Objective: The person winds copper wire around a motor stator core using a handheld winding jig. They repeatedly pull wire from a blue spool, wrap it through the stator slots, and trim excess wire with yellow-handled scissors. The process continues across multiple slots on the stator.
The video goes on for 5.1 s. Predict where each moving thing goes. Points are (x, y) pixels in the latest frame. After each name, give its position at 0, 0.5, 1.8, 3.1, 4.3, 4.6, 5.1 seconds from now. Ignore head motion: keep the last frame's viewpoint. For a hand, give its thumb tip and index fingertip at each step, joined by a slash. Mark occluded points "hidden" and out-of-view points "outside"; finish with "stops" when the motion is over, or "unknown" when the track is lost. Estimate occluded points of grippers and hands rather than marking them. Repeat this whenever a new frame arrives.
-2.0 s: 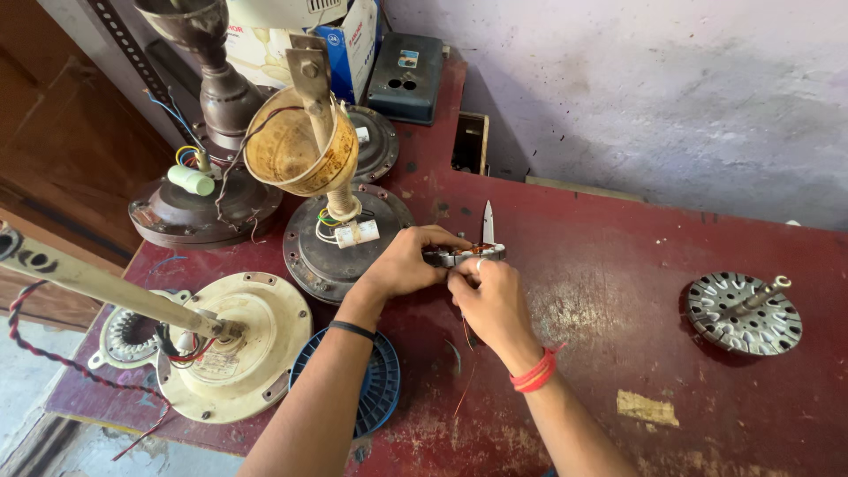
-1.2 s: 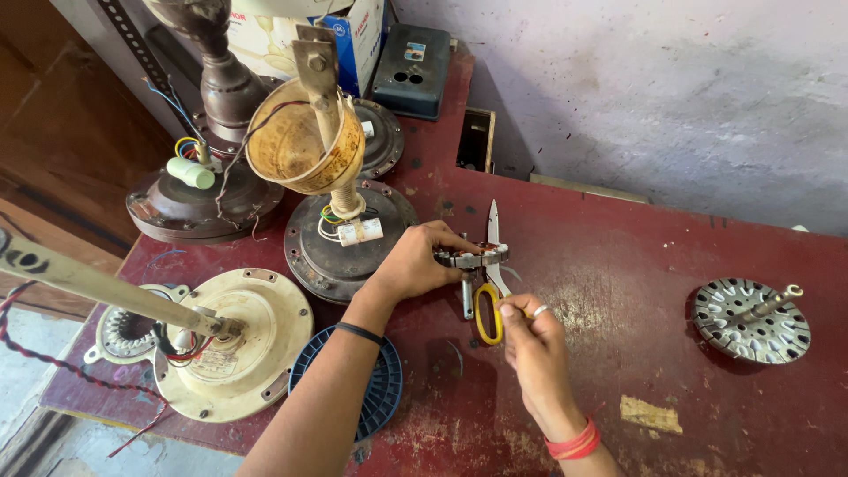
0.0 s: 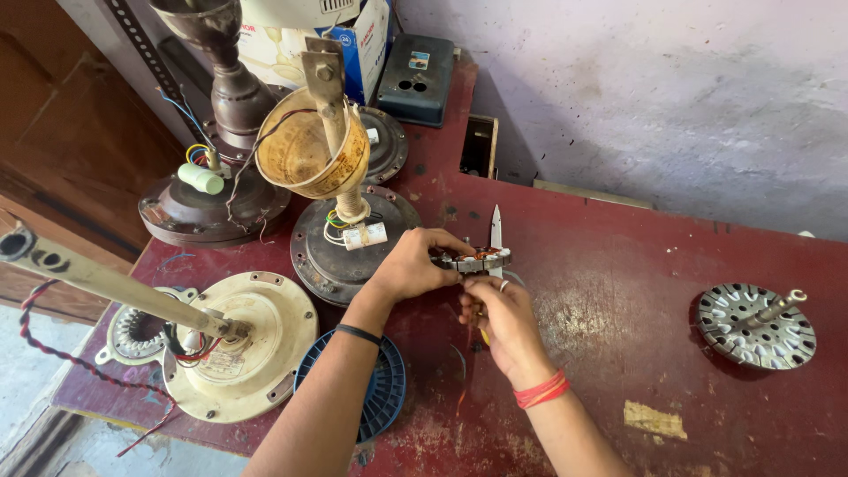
blue plastic wire spool: (350, 386) (350, 386) (343, 385) (366, 394) (368, 393) (372, 390) (358, 384)
thin copper wire strand: (469, 347) (473, 367) (420, 382) (425, 371) (432, 357) hidden hidden
left hand: (456, 278)/(470, 252) (456, 280)/(468, 254) (376, 436)/(375, 334) (385, 458)/(405, 336) (391, 452)/(415, 351) (399, 434)/(392, 335) (394, 403)/(415, 344)
right hand: (472, 283)/(464, 283) (487, 411)/(478, 400) (412, 399)/(406, 398) (423, 385)/(429, 384) (415, 389)/(426, 381) (422, 388)/(432, 383) (416, 381)/(429, 382)

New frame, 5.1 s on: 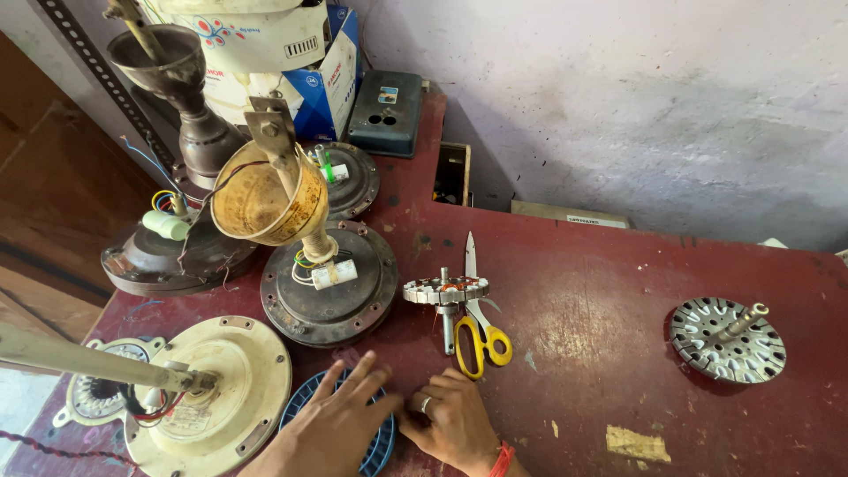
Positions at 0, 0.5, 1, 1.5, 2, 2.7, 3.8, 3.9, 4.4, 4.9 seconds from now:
thin copper wire strand: hidden hidden hidden hidden (439, 341) (430, 350) (441, 365) (440, 371) (439, 361) (441, 361)
left hand: (378, 441)/(397, 377) (364, 459)/(377, 384) (363, 462)/(386, 407) (401, 398)/(414, 371) (446, 274)/(452, 265) (444, 279)/(448, 267) (442, 286)/(448, 281) (438, 288)/(447, 282) (453, 286)/(464, 280) (452, 280)/(464, 277)
right hand: (400, 415)/(414, 415) (400, 414)/(415, 417) (394, 424)/(414, 424) (398, 413)/(412, 398) (435, 356)/(442, 350) (429, 318)/(426, 318) (453, 396)/(450, 402) (452, 401)/(450, 408) (440, 412)/(448, 414) (467, 370)/(457, 375)

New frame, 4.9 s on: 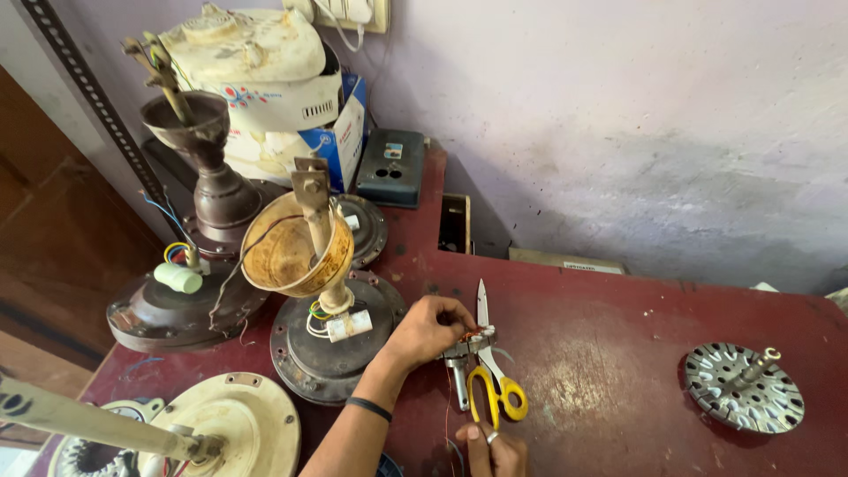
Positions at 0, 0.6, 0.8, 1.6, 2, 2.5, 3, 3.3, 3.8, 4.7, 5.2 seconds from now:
left hand: (459, 329)/(471, 326) (468, 326)/(478, 323) (466, 325)/(473, 321) (475, 330)/(470, 325) (475, 326)/(473, 321) (472, 325)/(470, 319) (471, 323)/(470, 318) (472, 322)/(472, 316) (472, 324)/(470, 317) (470, 321)/(469, 314) (469, 313)/(469, 309)
right hand: (476, 426)/(465, 433) (470, 417)/(460, 431) (472, 387)/(465, 387) (471, 448)/(462, 448) (461, 374)/(451, 379) (459, 442)/(455, 451) outside (462, 396)/(449, 393) (443, 441)/(442, 449) outside (440, 370)/(441, 367)

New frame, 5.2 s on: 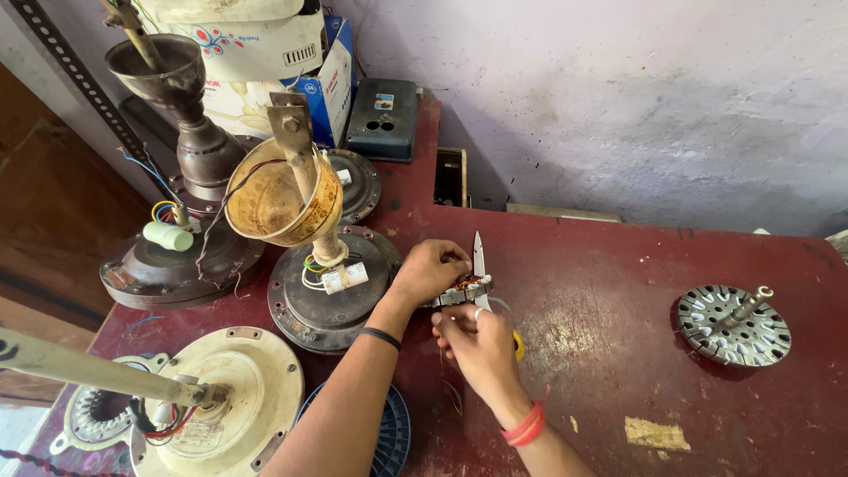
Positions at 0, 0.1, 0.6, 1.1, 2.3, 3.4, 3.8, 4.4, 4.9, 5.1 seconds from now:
motor stator with copper windings and shaft: (458, 291) (459, 291) (459, 294) (455, 290) (490, 292) (498, 296) (500, 303) (506, 298) stops
thin copper wire strand: (441, 363) (447, 369) (450, 384) (439, 378) (467, 393) (478, 387) (485, 373) (507, 385) (489, 354) (489, 370)
left hand: (466, 266)/(466, 263) (465, 261)/(467, 261) (465, 261)/(468, 262) (457, 257)/(462, 259) (494, 305)/(509, 282) (497, 264)/(509, 279) (490, 294)/(516, 286) (503, 316)/(516, 293) (499, 301)/(505, 290) (499, 304)/(506, 291)
right hand: (438, 321)/(439, 318) (439, 320)/(436, 322) (459, 443)/(461, 450) (432, 333)/(438, 325) (466, 342)/(462, 338) (494, 318)/(491, 316) (537, 295)/(527, 294) (532, 396)/(520, 394) (498, 313)/(485, 315) (500, 334)/(492, 339)

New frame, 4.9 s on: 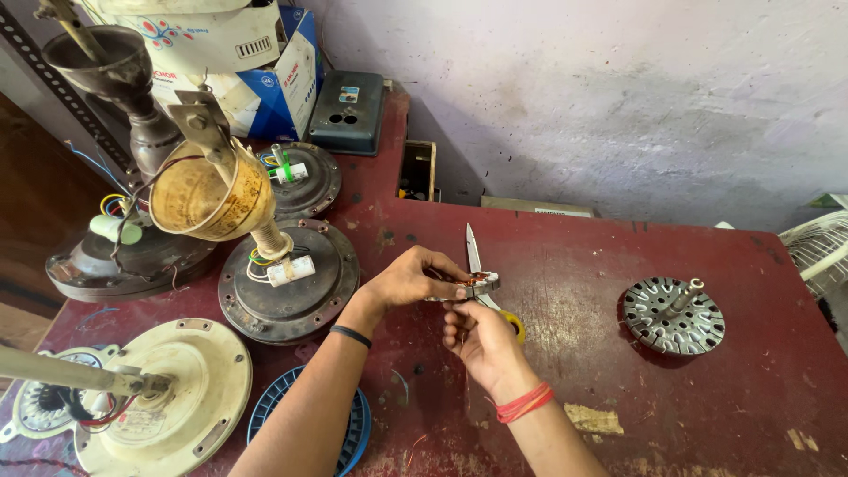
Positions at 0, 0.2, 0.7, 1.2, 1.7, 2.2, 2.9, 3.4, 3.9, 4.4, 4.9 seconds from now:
blue plastic wire spool: (310, 421) (310, 421) (310, 421) (310, 421) (310, 421) (310, 421) (309, 421) (326, 415) (355, 429) (364, 411) (359, 420)
thin copper wire strand: (450, 344) (450, 359) (457, 386) (447, 339) (450, 366) (458, 399) (429, 404) (405, 408) hidden hidden hidden
left hand: (458, 293)/(466, 282) (457, 296)/(466, 283) (457, 297)/(465, 286) (457, 298)/(464, 285) (457, 299)/(464, 284) (469, 293)/(467, 268) (362, 469)/(317, 356) (367, 458)/(326, 352) outside/(424, 394) (397, 455)/(388, 352) (401, 463)/(443, 439)
right hand: (459, 304)/(448, 307) (461, 325)/(454, 330) (473, 414)/(465, 426) (466, 358)/(455, 352) (463, 387)/(454, 385) (466, 416)/(467, 391) (372, 471)/(378, 471) (414, 410)/(428, 421) (416, 420)/(428, 426) (412, 425)/(431, 432) (413, 432)/(422, 427)

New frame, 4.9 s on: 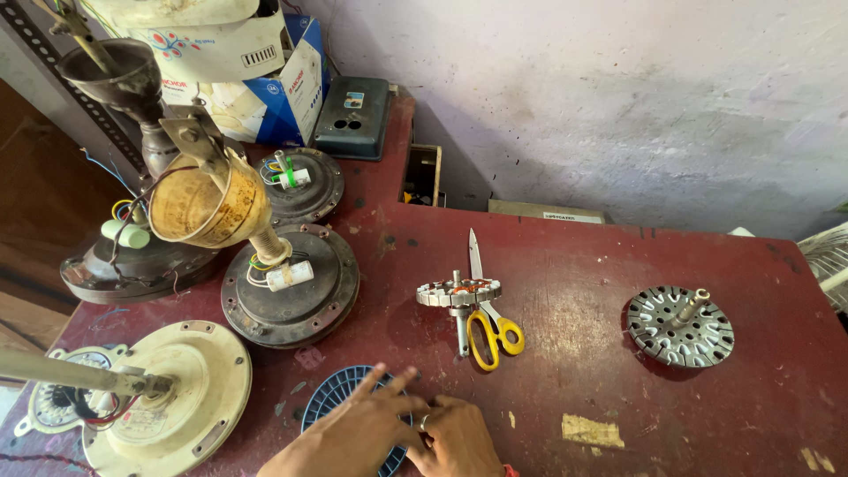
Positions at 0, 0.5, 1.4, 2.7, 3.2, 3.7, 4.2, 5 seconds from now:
thin copper wire strand: hidden hidden (447, 347) (448, 334) (446, 337) (473, 336) (471, 380) (468, 359)
left hand: (400, 469)/(441, 446) (391, 460)/(379, 370) (398, 454)/(422, 409) (462, 263)/(473, 258) (464, 268)/(474, 262) (473, 274)/(477, 268) (453, 266)/(464, 253) (445, 298)/(463, 264)
right hand: (414, 437)/(423, 433) (410, 447)/(418, 440) (406, 458)/(417, 445) (468, 333)/(473, 328) (451, 322)/(447, 323) (496, 315)/(491, 314) (494, 349)/(489, 352) (502, 336)/(506, 328)

